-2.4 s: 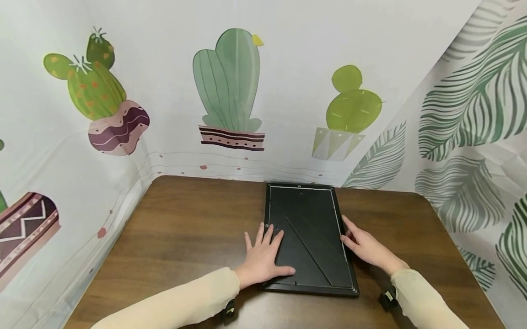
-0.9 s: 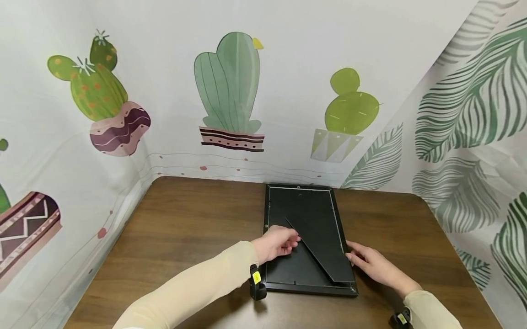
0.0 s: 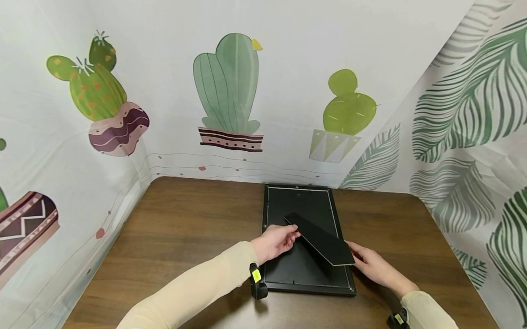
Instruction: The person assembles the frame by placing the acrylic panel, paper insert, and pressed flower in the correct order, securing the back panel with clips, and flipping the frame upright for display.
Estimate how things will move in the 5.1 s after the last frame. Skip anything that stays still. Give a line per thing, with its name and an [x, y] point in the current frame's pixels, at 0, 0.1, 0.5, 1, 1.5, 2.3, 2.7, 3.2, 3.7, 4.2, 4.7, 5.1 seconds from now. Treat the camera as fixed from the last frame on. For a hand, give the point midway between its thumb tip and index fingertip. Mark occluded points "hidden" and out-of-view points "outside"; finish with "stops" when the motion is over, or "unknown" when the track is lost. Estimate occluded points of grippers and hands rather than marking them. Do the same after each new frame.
left hand: [299, 229] [298, 228] [303, 232] [305, 234] [304, 234] [304, 234] [304, 234] [305, 235] [304, 242] [297, 241] [266, 231] [265, 228]
right hand: [345, 249] [345, 250] [346, 253] [349, 274] [344, 279] [342, 281] [341, 281] [342, 281] [361, 269] [347, 259] [342, 243] [341, 239]

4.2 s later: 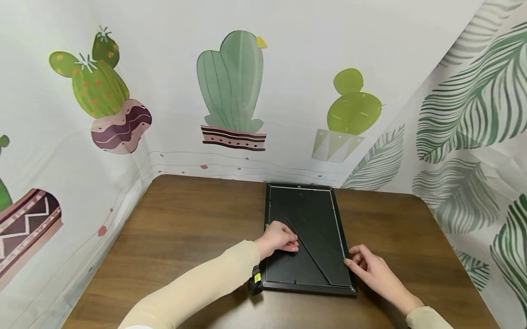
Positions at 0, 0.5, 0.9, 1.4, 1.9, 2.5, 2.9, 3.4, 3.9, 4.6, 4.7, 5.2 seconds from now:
black picture frame with stand: [308, 237] [308, 237] [308, 237] [307, 238] [307, 238] [305, 235] [307, 229] [305, 213] [307, 197] [310, 192] [309, 191] [310, 198]
left hand: [299, 240] [268, 230] [267, 227] [268, 229] [268, 231] [269, 230] [270, 232] [267, 220] [261, 207] [256, 205] [255, 205] [255, 209]
right hand: [349, 259] [344, 243] [343, 238] [328, 245] [319, 242] [319, 238] [322, 234] [323, 227] [322, 223] [314, 234] [313, 235] [310, 242]

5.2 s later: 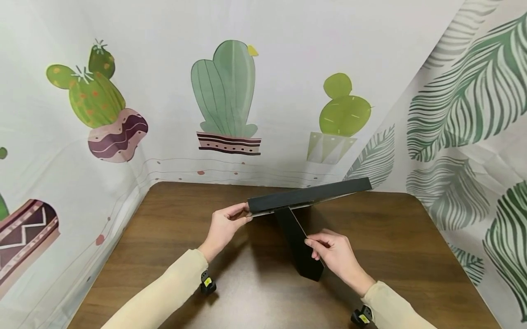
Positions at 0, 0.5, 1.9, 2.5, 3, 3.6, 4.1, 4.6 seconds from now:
left hand: [252, 213] [254, 212] [248, 214] [245, 229] [249, 241] [254, 254] [258, 258] [260, 247]
right hand: [307, 243] [309, 245] [379, 197] [376, 178] [366, 164] [358, 157] [357, 160] [359, 190]

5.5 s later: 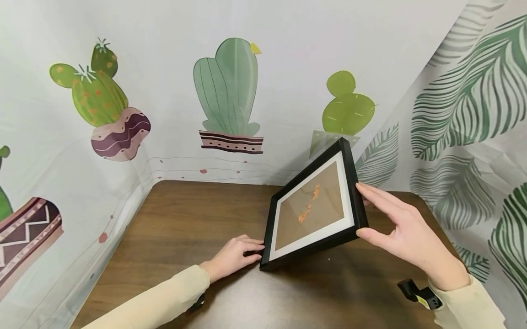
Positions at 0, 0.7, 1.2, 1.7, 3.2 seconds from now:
left hand: [264, 252] [263, 226] [267, 207] [266, 202] [254, 229]
right hand: [357, 210] [361, 208] [360, 206] [370, 201] [383, 180]

